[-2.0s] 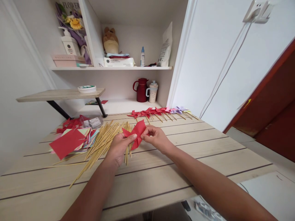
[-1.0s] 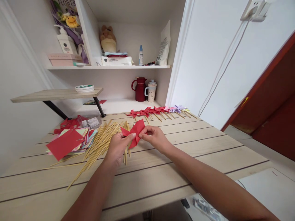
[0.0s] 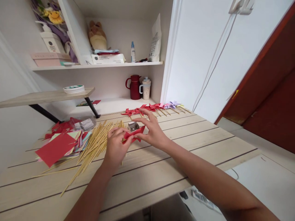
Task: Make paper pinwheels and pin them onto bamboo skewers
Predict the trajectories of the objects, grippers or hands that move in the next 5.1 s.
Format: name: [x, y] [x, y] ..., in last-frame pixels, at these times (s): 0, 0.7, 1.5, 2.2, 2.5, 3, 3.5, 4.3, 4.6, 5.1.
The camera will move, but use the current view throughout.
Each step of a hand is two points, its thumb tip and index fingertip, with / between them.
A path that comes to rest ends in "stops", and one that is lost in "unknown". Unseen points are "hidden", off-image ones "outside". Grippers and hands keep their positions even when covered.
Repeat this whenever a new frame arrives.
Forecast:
red paper pinwheel: [133, 134] [133, 132] [132, 129] [131, 130] [130, 130] [124, 130] [122, 129] [124, 130] [126, 130] [127, 132]
left hand: [132, 135]/[132, 137] [132, 132]/[128, 126] [133, 130]/[130, 127] [133, 130]/[131, 128] [132, 130]/[129, 129] [126, 129]/[124, 129] [124, 129]/[121, 129] [126, 130]/[124, 131] [128, 130]/[126, 130] [131, 132]/[129, 131]
right hand: [133, 135]/[133, 122] [134, 132]/[135, 132] [133, 132]/[133, 130] [132, 131]/[133, 130] [132, 131]/[136, 131] [138, 127]/[139, 122] [140, 126]/[135, 127] [137, 130]/[132, 132] [134, 134]/[131, 134] [133, 135]/[132, 134]

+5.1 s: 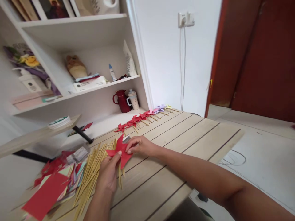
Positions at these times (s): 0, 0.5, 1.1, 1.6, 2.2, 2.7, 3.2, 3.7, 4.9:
right hand: [126, 154]/[126, 153] [131, 147]/[128, 147] [129, 152]/[127, 149] [128, 155]/[130, 154] [131, 148]/[129, 148] [130, 157]/[127, 155] [127, 154]/[130, 154] [130, 152]/[132, 152] [132, 150]/[134, 152]

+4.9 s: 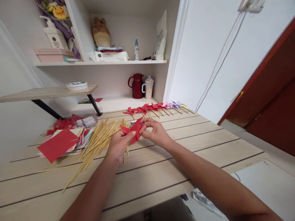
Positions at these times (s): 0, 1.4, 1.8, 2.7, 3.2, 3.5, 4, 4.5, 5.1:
red paper pinwheel: [134, 130] [135, 132] [135, 132] [136, 133] [136, 131] [137, 130] [136, 131] [135, 130] [120, 126]
left hand: [138, 132]/[136, 132] [137, 132]/[136, 133] [138, 132]/[136, 132] [138, 133]/[137, 134] [139, 132]/[136, 131] [140, 132]/[137, 129] [140, 131]/[136, 129] [138, 130]/[134, 129] [122, 127]/[119, 129]
right hand: [141, 132]/[143, 134] [137, 134]/[142, 135] [136, 134]/[144, 135] [136, 136]/[142, 133] [138, 132]/[142, 132] [139, 130]/[144, 131] [139, 132]/[143, 133] [138, 133]/[141, 132] [155, 112]/[154, 114]

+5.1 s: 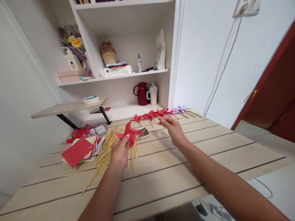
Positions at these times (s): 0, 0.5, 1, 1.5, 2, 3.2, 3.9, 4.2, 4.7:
right hand: [160, 119]/[159, 121] [152, 128]/[151, 131] [143, 129]/[143, 130] [145, 132]/[144, 135] [142, 136]/[141, 134] [145, 132]/[143, 134] [148, 142]/[146, 144] [149, 149]/[149, 151] [149, 147]/[146, 149]

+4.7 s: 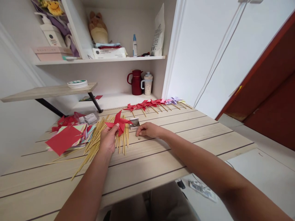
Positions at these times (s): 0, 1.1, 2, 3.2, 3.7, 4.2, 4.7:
red paper pinwheel: [118, 123] [121, 123] [123, 125] [125, 125] [127, 126] [128, 126] [125, 125]
small metal pin: [139, 139] hidden hidden hidden [140, 145] stops
left hand: [121, 123]/[117, 125] [122, 125]/[120, 125] [125, 125]/[122, 125] [126, 125]/[124, 125] [128, 127]/[127, 126] [129, 127]/[127, 126] [126, 125]/[124, 124]
right hand: [140, 135]/[137, 137] [140, 138]/[139, 140] [139, 141]/[139, 142] [141, 138]/[139, 141] [141, 148]/[144, 145] [140, 144]/[141, 143] [142, 141]/[139, 143]

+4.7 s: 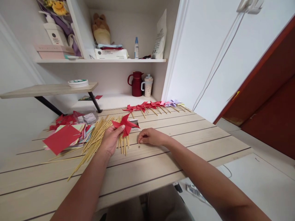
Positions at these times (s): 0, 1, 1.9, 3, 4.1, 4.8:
red paper pinwheel: [125, 125] [122, 123] [132, 128] [135, 128] stops
left hand: [126, 126]/[124, 125] [124, 125]/[121, 124] [133, 129]/[130, 128] [135, 130]/[134, 128] [132, 129]/[130, 121] [134, 129]/[134, 131]
right hand: [141, 142]/[138, 144] [139, 139]/[139, 141] [134, 131]/[135, 127] [136, 130]/[137, 131] [139, 128]/[137, 130] [138, 130]/[135, 130]

